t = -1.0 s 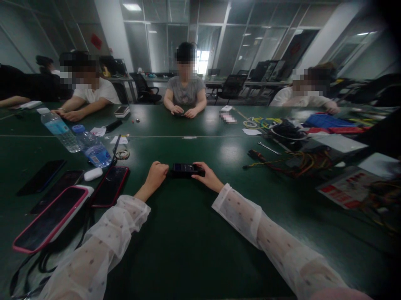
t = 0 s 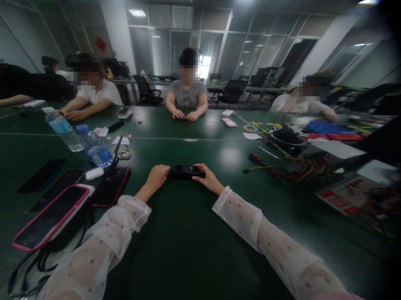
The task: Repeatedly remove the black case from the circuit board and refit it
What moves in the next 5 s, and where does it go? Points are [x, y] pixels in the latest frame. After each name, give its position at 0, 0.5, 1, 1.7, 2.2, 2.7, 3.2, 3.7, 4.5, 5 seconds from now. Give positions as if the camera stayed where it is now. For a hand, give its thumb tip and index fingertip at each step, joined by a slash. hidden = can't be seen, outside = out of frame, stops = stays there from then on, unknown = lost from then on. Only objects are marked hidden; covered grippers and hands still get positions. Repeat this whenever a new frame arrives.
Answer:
black plastic case: [187, 172] [196, 158] [213, 158] [212, 160] [201, 158] [189, 166] [187, 170] stops
right hand: [193, 177]/[194, 166] [200, 166]/[205, 156] [214, 163]/[221, 158] [213, 165]/[221, 158] [205, 166]/[210, 156] [195, 173]/[198, 160] [193, 177]/[193, 165] stops

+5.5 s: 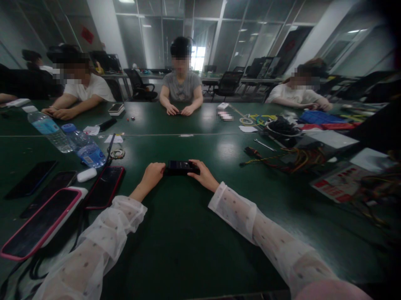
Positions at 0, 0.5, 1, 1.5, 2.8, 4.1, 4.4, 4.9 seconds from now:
black plastic case: [182, 167] [183, 166] [183, 167] [184, 166] [209, 154] [191, 156] [185, 160] [184, 162]
right hand: [189, 174]/[189, 161] [189, 174]/[190, 161] [189, 173]/[189, 161] [189, 172]/[190, 160] [213, 159]/[221, 151] [198, 164]/[202, 153] [193, 168]/[195, 156] [192, 169]/[195, 157]

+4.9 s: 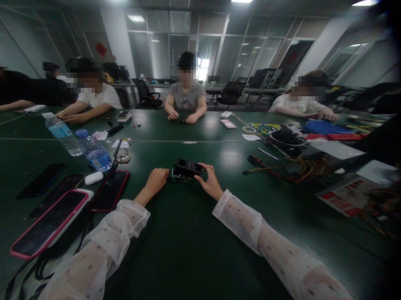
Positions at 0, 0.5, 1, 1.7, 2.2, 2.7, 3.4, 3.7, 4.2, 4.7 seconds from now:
black plastic case: [188, 168] [189, 166] [186, 173] stops
left hand: [163, 175]/[167, 178] [163, 175]/[166, 179] [164, 175]/[168, 176] [164, 176]/[168, 175] [164, 176]/[168, 175] [167, 170]/[168, 168] [168, 171]/[171, 166] [168, 172]/[172, 168] stops
right hand: [196, 176]/[198, 164] [196, 175]/[199, 165] [193, 179]/[193, 166] [190, 182]/[191, 169] stops

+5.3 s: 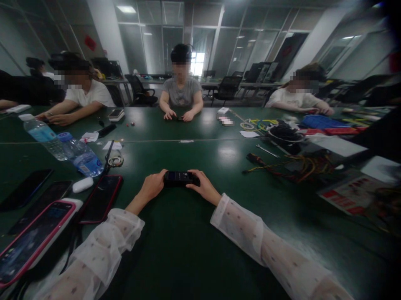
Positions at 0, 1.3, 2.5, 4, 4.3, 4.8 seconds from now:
black plastic case: [182, 178] [189, 169] [206, 165] [183, 174] [184, 174] [180, 178]
right hand: [188, 185]/[188, 172] [195, 177]/[200, 164] [206, 170]/[216, 163] [189, 183]/[193, 169] [189, 181]/[192, 168] [186, 187]/[187, 173]

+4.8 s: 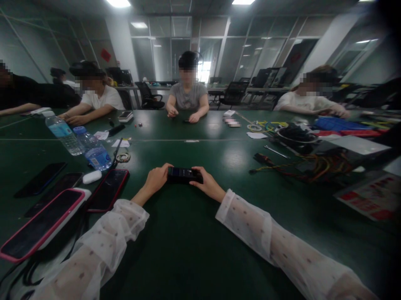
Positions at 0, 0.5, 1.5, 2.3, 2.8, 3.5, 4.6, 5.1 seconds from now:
black plastic case: [185, 174] [185, 174] [185, 175] [186, 174] [187, 174] [187, 174] [202, 156] [211, 159]
right hand: [191, 183]/[191, 169] [191, 183]/[192, 169] [191, 183]/[191, 169] [191, 182]/[193, 168] [191, 182]/[193, 169] [192, 181]/[192, 168] [205, 166]/[213, 157] [212, 166]/[220, 158]

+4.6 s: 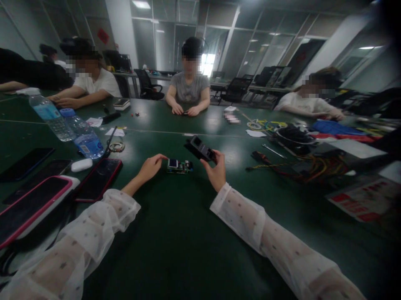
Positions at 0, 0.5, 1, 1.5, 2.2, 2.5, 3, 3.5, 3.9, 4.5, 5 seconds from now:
black plastic case: [200, 149] [209, 153] [207, 155] [207, 155] [198, 155] [193, 155] [184, 161] [180, 165] stops
right hand: [203, 160]/[212, 151] [209, 160]/[218, 153] [208, 161]/[220, 151] [207, 161]/[216, 152] unknown

